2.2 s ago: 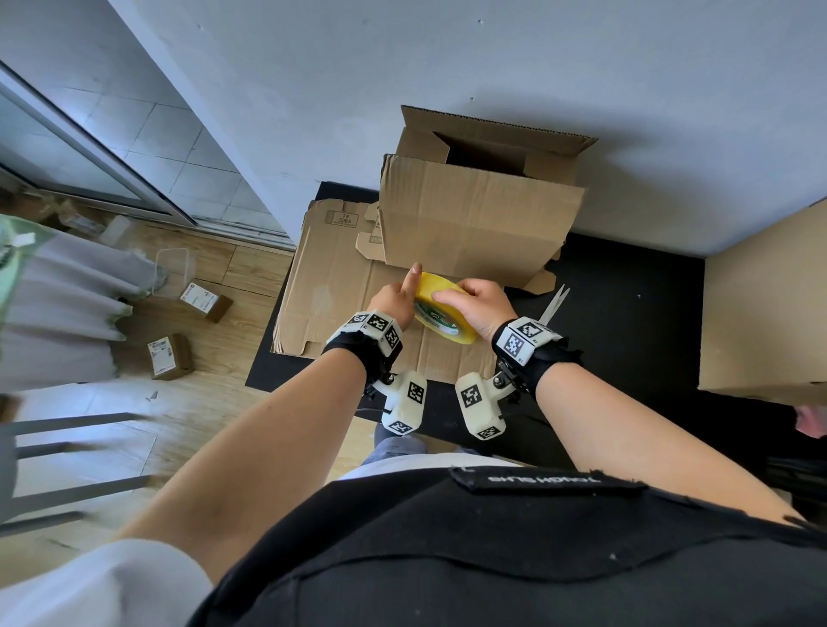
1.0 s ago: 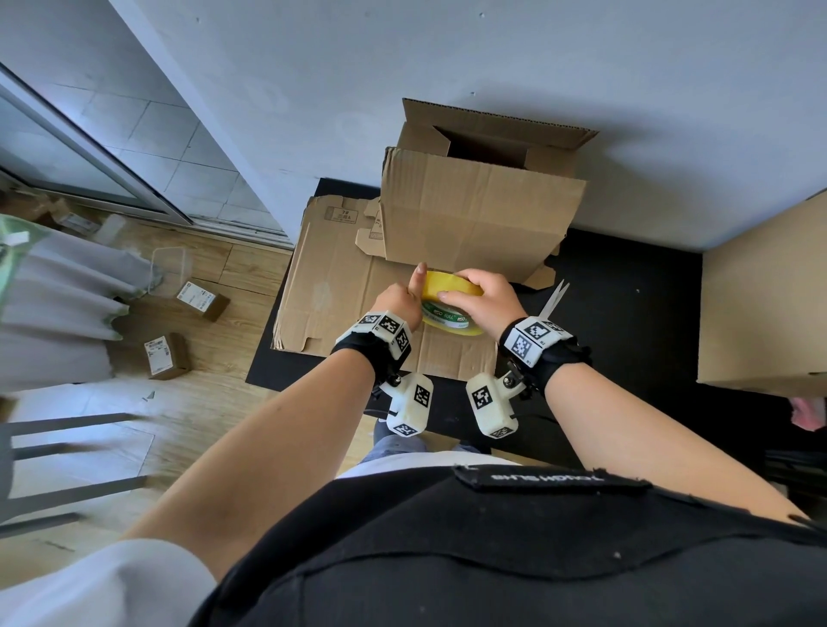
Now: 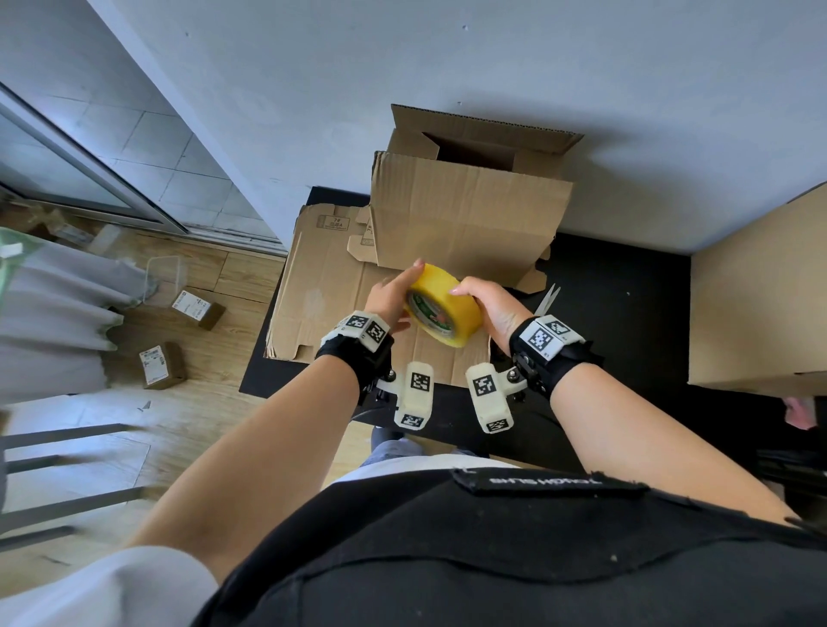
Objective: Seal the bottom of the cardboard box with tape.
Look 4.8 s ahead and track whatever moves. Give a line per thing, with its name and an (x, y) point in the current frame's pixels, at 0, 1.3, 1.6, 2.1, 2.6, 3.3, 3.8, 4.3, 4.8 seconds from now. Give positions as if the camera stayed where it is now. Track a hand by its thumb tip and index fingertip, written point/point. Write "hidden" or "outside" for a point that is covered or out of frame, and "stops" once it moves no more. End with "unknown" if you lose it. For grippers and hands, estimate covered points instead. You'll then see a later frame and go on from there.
yellow tape roll: (443, 305) (443, 304) (444, 303) (450, 306) (449, 292) (449, 285) (459, 149) hidden hidden
left hand: (426, 263)/(420, 278) (425, 256)/(424, 273) (415, 254)/(420, 268) (425, 248)/(426, 273) (426, 243)/(423, 261) (421, 238)/(429, 245) (467, 43)/(452, 109) unknown
right hand: (444, 287)/(440, 298) (437, 262)/(440, 289) (435, 271)/(440, 291) (433, 267)/(436, 291) (439, 259)/(440, 281) (452, 254)/(446, 269) (471, 56)/(484, 106) unknown

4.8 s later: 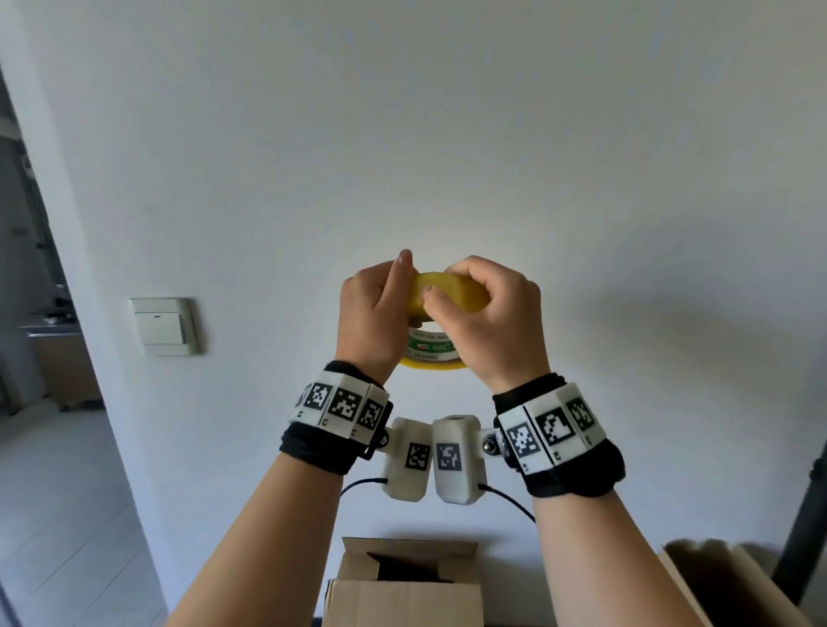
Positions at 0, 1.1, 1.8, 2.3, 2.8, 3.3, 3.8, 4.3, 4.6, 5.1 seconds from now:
yellow tape roll: (439, 318) (424, 309) (402, 333) (403, 338) (405, 344) (402, 357) (401, 372) (413, 388) (443, 416) (451, 449)
left hand: (407, 256)/(397, 309) (370, 240)/(391, 293) (354, 258)/(364, 316) (362, 265)/(369, 319) (368, 274)/(363, 327) (371, 288)/(364, 337) (374, 305)/(361, 352) (385, 318)/(386, 361) (417, 378)/(391, 397) (403, 414)/(401, 431)
right hand: (431, 289)/(445, 298) (411, 310)/(412, 285) (402, 328)/(390, 299) (395, 329)/(393, 304) (398, 325)/(396, 309) (399, 346)/(395, 325) (389, 354)/(397, 340) (412, 327)/(423, 363) (426, 358)/(442, 379) (422, 396)/(440, 405)

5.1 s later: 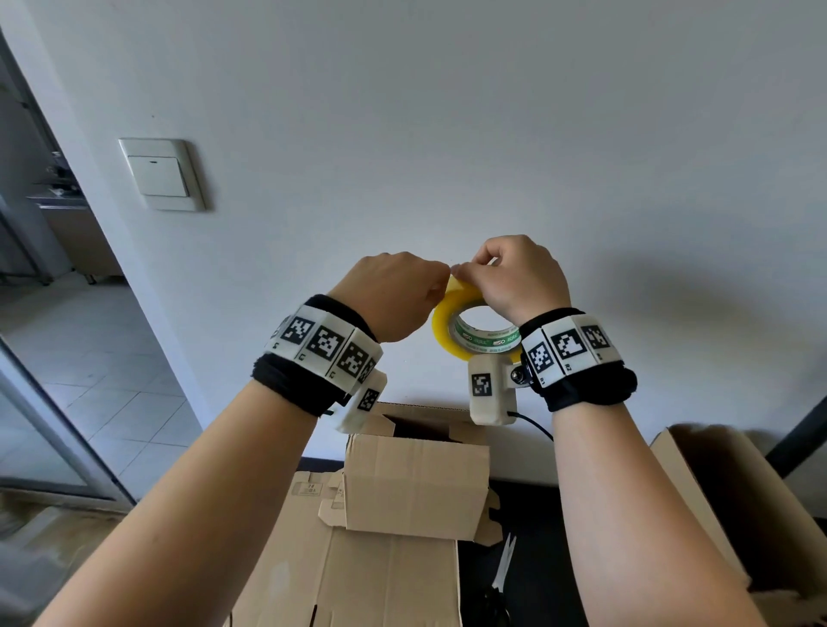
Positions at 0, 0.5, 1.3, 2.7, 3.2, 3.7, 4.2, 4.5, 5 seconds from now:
yellow tape roll: (482, 318) (472, 320) (469, 338) (475, 356) (520, 373) (492, 404) (510, 427) (517, 425) (501, 423)
left hand: (433, 279)/(429, 296) (424, 292)/(416, 304) (429, 289)/(421, 306) (431, 304)/(425, 313) (403, 366)/(417, 374) (397, 396)/(376, 391) (375, 395)/(378, 389) (367, 394)/(371, 389) (360, 393)/(354, 385)
right hand: (454, 262)/(473, 274) (450, 272)/(472, 288) (455, 284)/(473, 311) (423, 372)/(450, 357) (461, 385)/(511, 338) (439, 411)/(499, 370) (471, 447)/(514, 394) (463, 443)/(511, 401) (464, 455)/(479, 426)

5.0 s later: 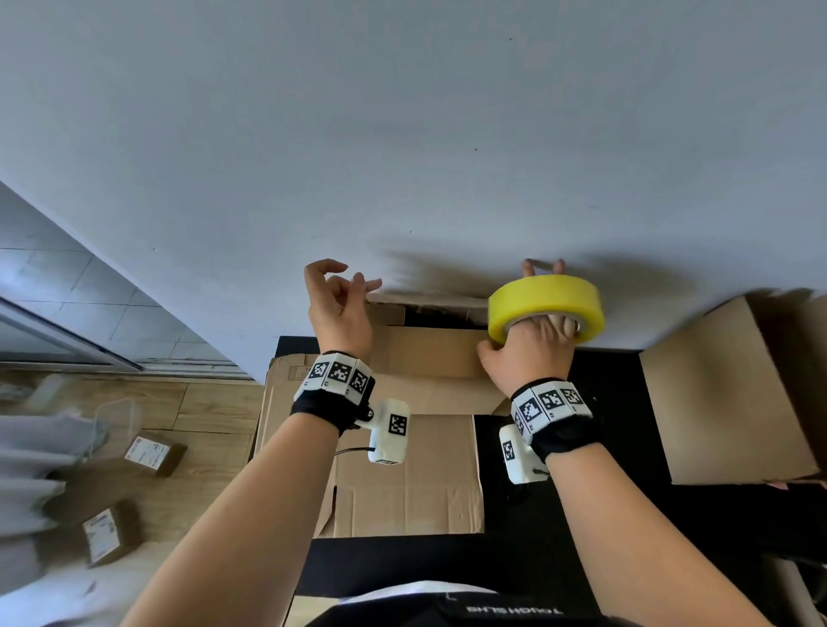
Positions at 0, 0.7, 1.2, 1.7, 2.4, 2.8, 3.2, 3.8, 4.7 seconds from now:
yellow tape roll: (545, 310) (534, 328) (548, 323) (542, 332) (507, 320) (513, 322) (498, 319) (494, 319) (486, 306)
small brown cardboard box: (433, 356) (423, 356) (432, 357) (429, 356) (423, 356) (416, 354) stops
left hand: (352, 280)/(342, 272) (351, 304)/(340, 294) (361, 311)/(358, 302) (359, 314)/(357, 310) (364, 324)/(368, 319) (339, 316)/(338, 306) (326, 322)/(325, 317) (336, 335)/(336, 333) (371, 319)/(372, 308)
right hand: (491, 344)/(509, 308) (469, 349)/(496, 366) (509, 365)/(514, 363) (472, 332)/(502, 355) (477, 359)/(481, 358) (458, 352)/(487, 360) (446, 342)/(473, 352) (441, 341)/(468, 347) (448, 347)/(463, 315)

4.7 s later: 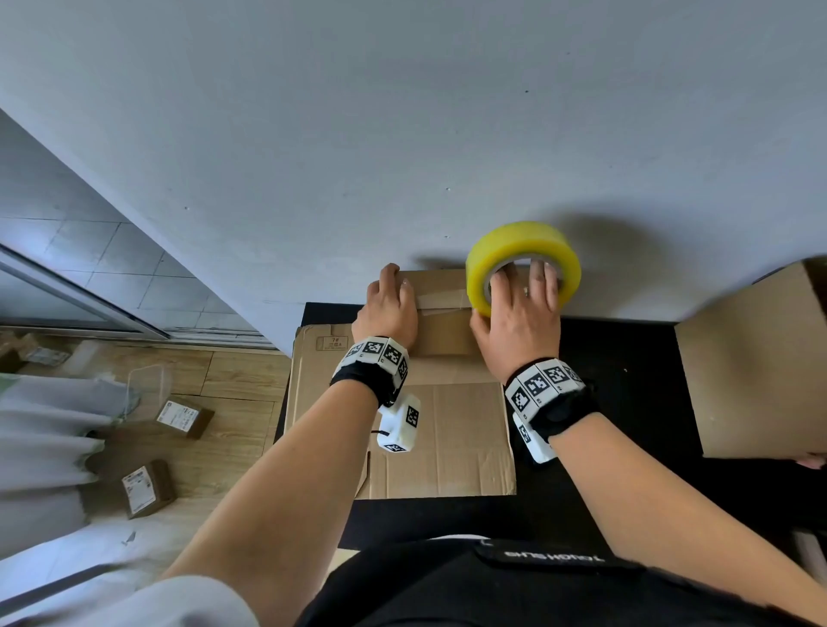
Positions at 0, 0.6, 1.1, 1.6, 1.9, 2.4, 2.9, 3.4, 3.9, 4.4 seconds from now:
yellow tape roll: (523, 270) (540, 280) (607, 313) (610, 306) (605, 316) (594, 322) (592, 315) (591, 317) (585, 324) (586, 335)
small brown cardboard box: (446, 322) (444, 322) (464, 321) (469, 322) (470, 321) (467, 321) (468, 323) (464, 322) (456, 331) (462, 331)
left hand: (402, 283)/(402, 272) (398, 287)/(397, 272) (423, 279)/(397, 275) (443, 289)/(396, 275) (432, 285)/(395, 276) (427, 287)/(392, 277) (461, 294)/(413, 262) (488, 310)/(446, 283) (524, 316)/(460, 293) (513, 316)/(483, 275)
right hand: (482, 312)/(499, 279) (466, 287)/(539, 248) (548, 278)/(619, 266) (546, 285)/(634, 265) (545, 290)/(621, 275) (545, 295)/(565, 309) (543, 297)/(577, 299) (539, 300)/(571, 302) (536, 313)/(549, 320) (573, 317)/(558, 329)

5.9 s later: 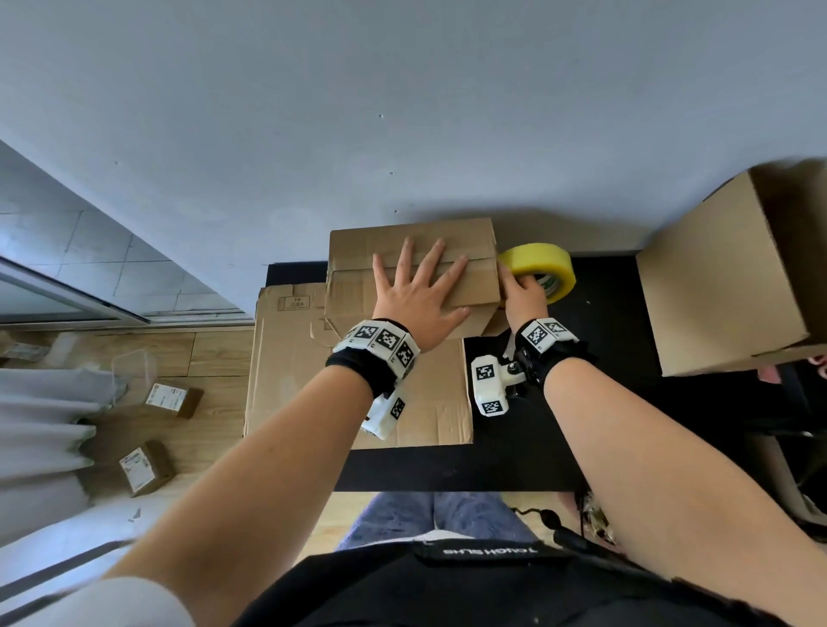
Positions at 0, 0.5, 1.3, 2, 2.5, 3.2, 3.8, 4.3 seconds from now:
black-handled scissors: (508, 352) (508, 352) (528, 357) (520, 354) (531, 330) (525, 300) (517, 307) (501, 316)
left hand: (471, 307)/(464, 255) (473, 284)/(460, 246) (509, 280)/(466, 232) (503, 282)/(467, 236) (503, 268)/(458, 230) (500, 263)/(454, 228) (495, 264)/(461, 240) (494, 254)/(449, 232)
right hand: (501, 261)/(496, 271) (531, 306)/(525, 326) (513, 378)/(521, 383) (505, 363)/(501, 353) (522, 315)/(504, 338) (503, 293)/(502, 314) (502, 324)/(518, 318) (494, 330)/(501, 315)

